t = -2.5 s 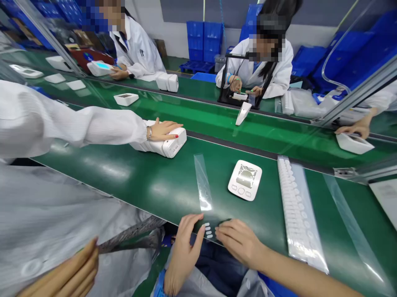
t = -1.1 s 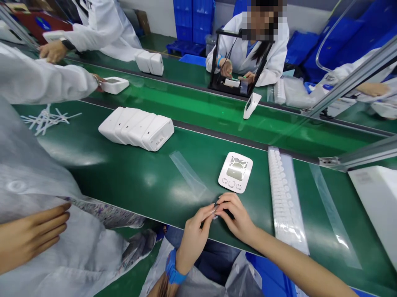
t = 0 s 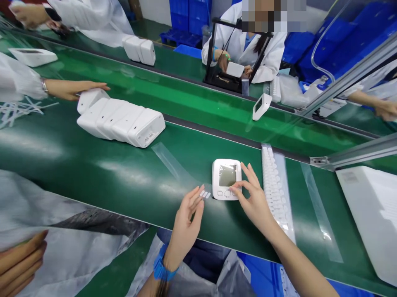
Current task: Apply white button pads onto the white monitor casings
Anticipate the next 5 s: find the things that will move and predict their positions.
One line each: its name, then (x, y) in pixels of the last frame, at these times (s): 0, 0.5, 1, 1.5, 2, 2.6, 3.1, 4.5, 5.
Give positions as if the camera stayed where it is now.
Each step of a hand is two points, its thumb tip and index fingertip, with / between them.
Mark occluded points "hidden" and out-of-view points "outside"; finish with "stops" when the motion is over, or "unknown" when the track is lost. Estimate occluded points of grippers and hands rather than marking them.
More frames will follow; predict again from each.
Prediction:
clear backing strip with white pads: (180, 172) (167, 173) (193, 183) (208, 182) (206, 180) (200, 177) stops
small white button pad: (230, 189) (221, 192) (221, 195) (214, 204) (214, 200) (221, 192) stops
left hand: (202, 201)/(201, 189) (192, 198)/(191, 185) (189, 196)/(202, 193) (211, 206)/(213, 211) (209, 203)/(210, 206) stops
right hand: (232, 187)/(232, 192) (222, 191)/(223, 196) (224, 193)/(223, 196) (217, 202)/(218, 206) (220, 196)/(220, 200) (222, 191)/(223, 196) (221, 190)/(223, 196) (222, 190)/(223, 194) (224, 193)/(221, 194)

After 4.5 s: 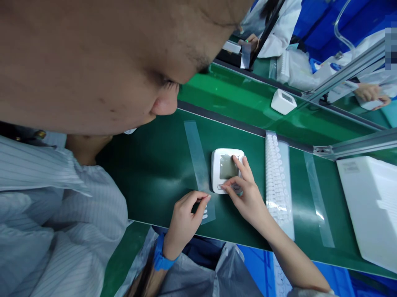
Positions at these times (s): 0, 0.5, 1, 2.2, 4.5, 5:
right hand: (224, 185)/(225, 189) (226, 188)/(222, 189) (224, 187)/(221, 189) (221, 186)/(221, 189) (238, 181)/(235, 181) (227, 201)/(222, 201)

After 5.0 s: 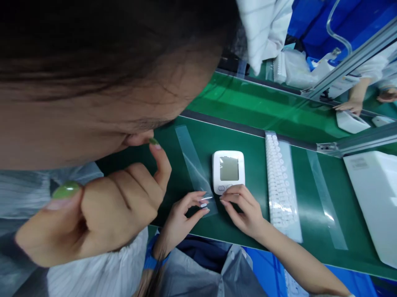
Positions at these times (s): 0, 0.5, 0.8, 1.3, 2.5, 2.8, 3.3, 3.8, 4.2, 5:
clear backing strip with white pads: (194, 169) (192, 172) (187, 170) (186, 167) hidden hidden hidden (197, 181) (200, 183) (193, 171)
right hand: (226, 201)/(220, 200) (213, 209)/(206, 210) (212, 206)/(209, 209) (242, 193)/(241, 195) (243, 185)/(242, 190) (242, 185)/(242, 190) (243, 185)/(242, 190) (242, 186)/(242, 191) (246, 185)/(245, 188) (255, 183)/(244, 189)

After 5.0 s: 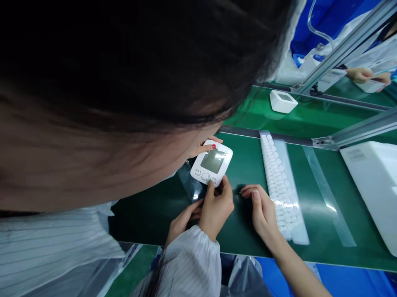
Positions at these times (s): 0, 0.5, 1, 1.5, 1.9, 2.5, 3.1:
white monitor casing: (186, 105) (186, 105) (186, 105) (245, 108) (257, 128) (254, 165) (254, 165)
left hand: (214, 192)/(225, 186) (223, 196)/(234, 192) (213, 152)/(210, 149) (223, 151)/(222, 145) unknown
right hand: (255, 191)/(244, 198) (255, 195)/(243, 201) (258, 199)/(247, 205) (236, 108)/(257, 103) (254, 136)/(267, 111) (219, 262)/(225, 250) (226, 193)/(222, 181)

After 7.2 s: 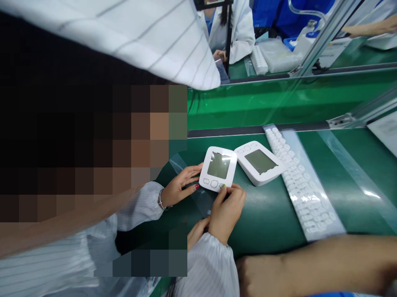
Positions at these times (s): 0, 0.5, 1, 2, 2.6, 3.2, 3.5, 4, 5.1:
clear backing strip with white pads: (196, 191) (200, 196) (200, 195) (206, 228) (168, 180) (189, 209) (180, 201) (176, 204) (185, 193)
white monitor casing: (259, 163) (259, 163) (259, 163) (256, 163) (266, 177) (238, 189) stops
left hand: (200, 188)/(201, 169) (201, 188)/(202, 170) (222, 234)/(216, 208) (193, 178)/(196, 181) (230, 186)/(228, 179) (206, 250)/(203, 226) (211, 250)/(210, 231) (210, 245)/(212, 231) (214, 233)/(219, 214)

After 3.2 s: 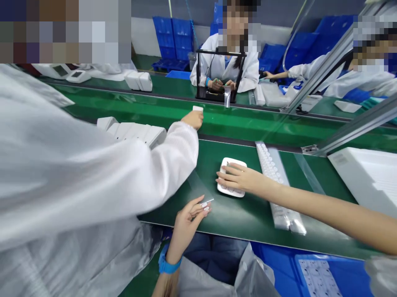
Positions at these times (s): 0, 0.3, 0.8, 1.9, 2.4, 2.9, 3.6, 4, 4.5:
clear backing strip with white pads: (197, 183) (192, 177) (190, 177) (195, 173) (201, 164) stops
left hand: (207, 209)/(205, 197) (209, 211)/(210, 200) (209, 209)/(212, 200) (212, 202)/(217, 190) (217, 200)/(222, 187) stops
right hand: (232, 181)/(217, 185) (236, 196)/(224, 192) (215, 204)/(212, 204) (232, 186)/(232, 190) (229, 186)/(228, 191) (231, 188)/(232, 195) (227, 187)/(230, 195) stops

